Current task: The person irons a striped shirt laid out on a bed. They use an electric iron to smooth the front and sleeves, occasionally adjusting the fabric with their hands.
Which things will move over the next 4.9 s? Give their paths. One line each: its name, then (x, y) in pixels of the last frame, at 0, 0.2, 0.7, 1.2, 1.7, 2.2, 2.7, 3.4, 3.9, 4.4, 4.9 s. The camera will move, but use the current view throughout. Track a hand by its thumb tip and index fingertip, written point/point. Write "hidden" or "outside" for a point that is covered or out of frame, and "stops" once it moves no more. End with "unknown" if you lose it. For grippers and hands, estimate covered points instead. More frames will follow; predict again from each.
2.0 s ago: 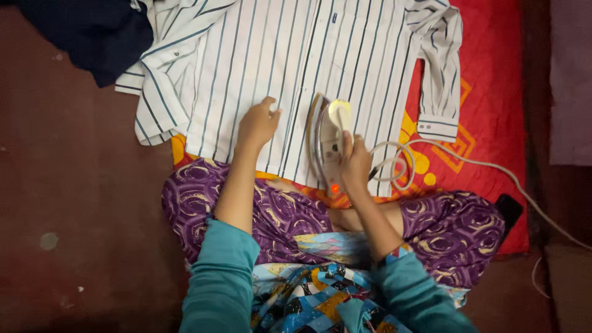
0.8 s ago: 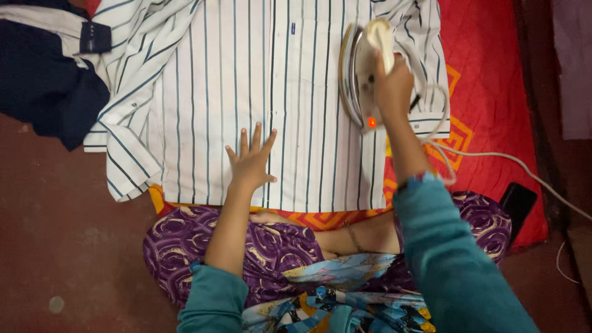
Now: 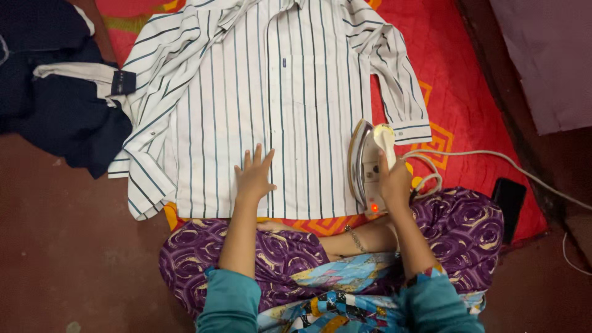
cream and chrome electric iron: (373, 166) (371, 150) (367, 97) (365, 162) (355, 113) (357, 124) (420, 105) (482, 79) (491, 105) stops
left hand: (274, 190)/(273, 149) (273, 189)/(272, 149) (272, 191)/(272, 148) (288, 165)/(275, 141) (311, 158)/(301, 141) (311, 159)/(302, 141) (309, 157)/(300, 139) (313, 157)/(300, 140) (286, 165)/(281, 151) (185, 172)/(178, 161) (170, 161)/(164, 163)
right hand: (381, 151)/(390, 163) (380, 130)/(389, 140) (374, 77)/(384, 88) (368, 150)/(381, 158) (361, 100)/(371, 104) (361, 116)/(370, 119) (436, 109)/(438, 106) (478, 91)/(497, 99) (476, 108)/(498, 111) (474, 125)/(503, 133) (465, 141)/(470, 141)

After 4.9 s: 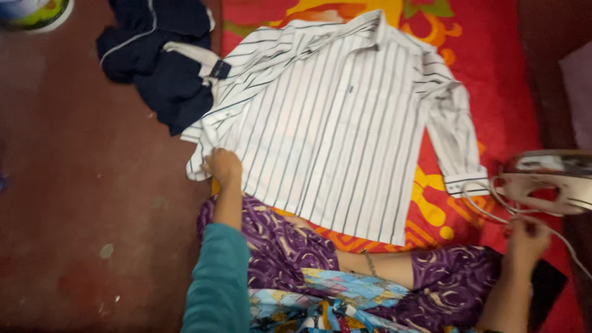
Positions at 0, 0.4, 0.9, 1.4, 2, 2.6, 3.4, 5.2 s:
white striped shirt: (328, 130) (341, 133) (338, 138) (333, 137) (334, 138) (332, 141) (334, 138) (350, 122)
left hand: (229, 154)/(223, 155) (295, 175)/(296, 173) (319, 220)/(319, 215) (234, 191)/(228, 188) (252, 198)/(243, 190) (250, 201)/(245, 192) (234, 186)/(229, 185) (284, 143)/(280, 147)
right hand: (515, 216)/(520, 217) (505, 218)/(504, 219) (495, 221)/(492, 223) (442, 214)/(445, 213) (328, 215)/(334, 213) (331, 213)/(337, 218) (325, 216)/(330, 206) (344, 59)/(352, 63)

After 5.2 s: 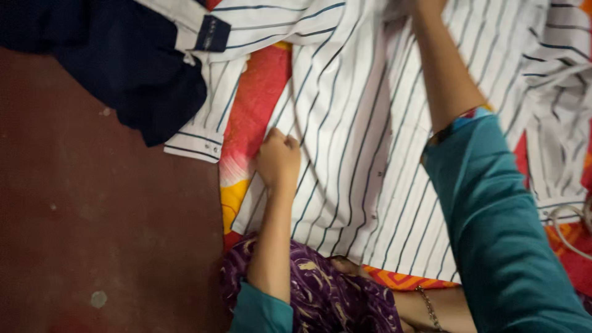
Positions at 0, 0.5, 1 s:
left hand: (289, 137)/(282, 142) (279, 138)/(261, 134) (256, 135)/(246, 137)

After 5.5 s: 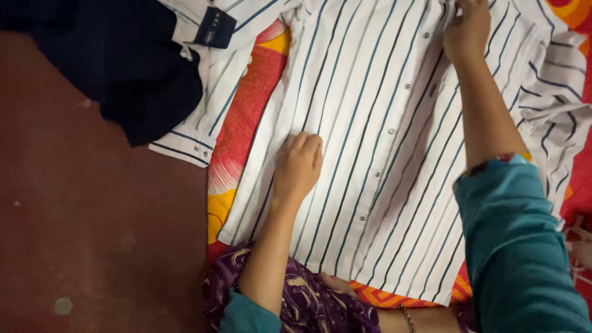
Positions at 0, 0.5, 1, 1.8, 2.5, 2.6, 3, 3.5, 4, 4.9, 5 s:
white striped shirt: (393, 131) (395, 131) (396, 131) (398, 126) (420, 133) stops
left hand: (320, 146)/(318, 143) (316, 145)/(308, 115) (331, 170)/(332, 125) (327, 187)/(347, 152) (287, 152)/(277, 116) (271, 151)/(259, 118) (223, 164)/(214, 151) outside outside outside outside

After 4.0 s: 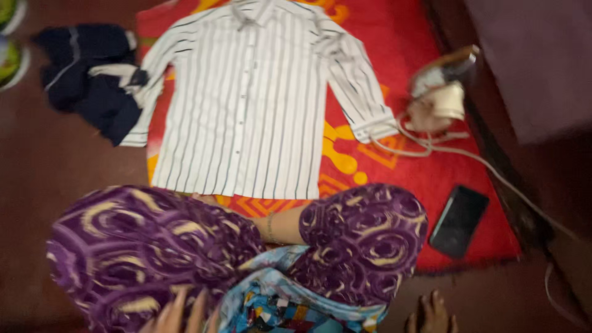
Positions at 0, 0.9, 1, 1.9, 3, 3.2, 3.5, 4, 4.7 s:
cream and chrome electric iron: (439, 94) (439, 94) (439, 94) (439, 94) (439, 94) (439, 94) (439, 94) (388, 84) (257, 84)
left hand: (233, 283)/(232, 257) (249, 302)/(243, 294) (248, 316)/(240, 313) outside (293, 264)/(290, 259) (280, 248)/(284, 242) (236, 197)/(231, 179) (163, 153)/(155, 154) (134, 143)/(134, 147)
right hand: (417, 295)/(430, 284) (185, 268)/(168, 196) (181, 264)/(161, 204) (462, 230)/(447, 244) (267, 242)/(262, 237) (271, 221)/(261, 212) (303, 166)/(303, 160) (388, 103)/(403, 94) (271, 89)/(278, 80)

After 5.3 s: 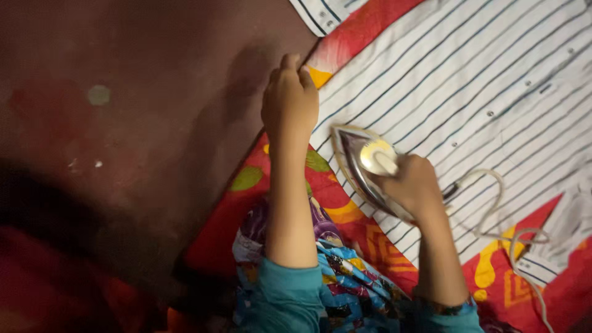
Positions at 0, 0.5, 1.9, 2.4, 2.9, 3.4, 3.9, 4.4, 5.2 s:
cream and chrome electric iron: (379, 173) (353, 149) (388, 94) (397, 126) (437, 64) (389, 147) (440, 44) (399, 125) (424, 47)
left hand: (303, 70)/(297, 62) (298, 77)/(294, 66) (317, 114)/(311, 110) (322, 116)/(310, 117) (328, 112)/(311, 110) (339, 91)/(320, 89) (342, 92)/(326, 82) (334, 84)/(326, 78) (330, 79)/(325, 73)
right hand: (372, 175)/(388, 171) (371, 158)/(373, 170) (413, 85)/(396, 99) (428, 117)/(403, 132) (482, 38)/(448, 57) (419, 140)/(398, 150) outside/(466, 22) (432, 112)/(406, 122) (481, 0)/(456, 20)

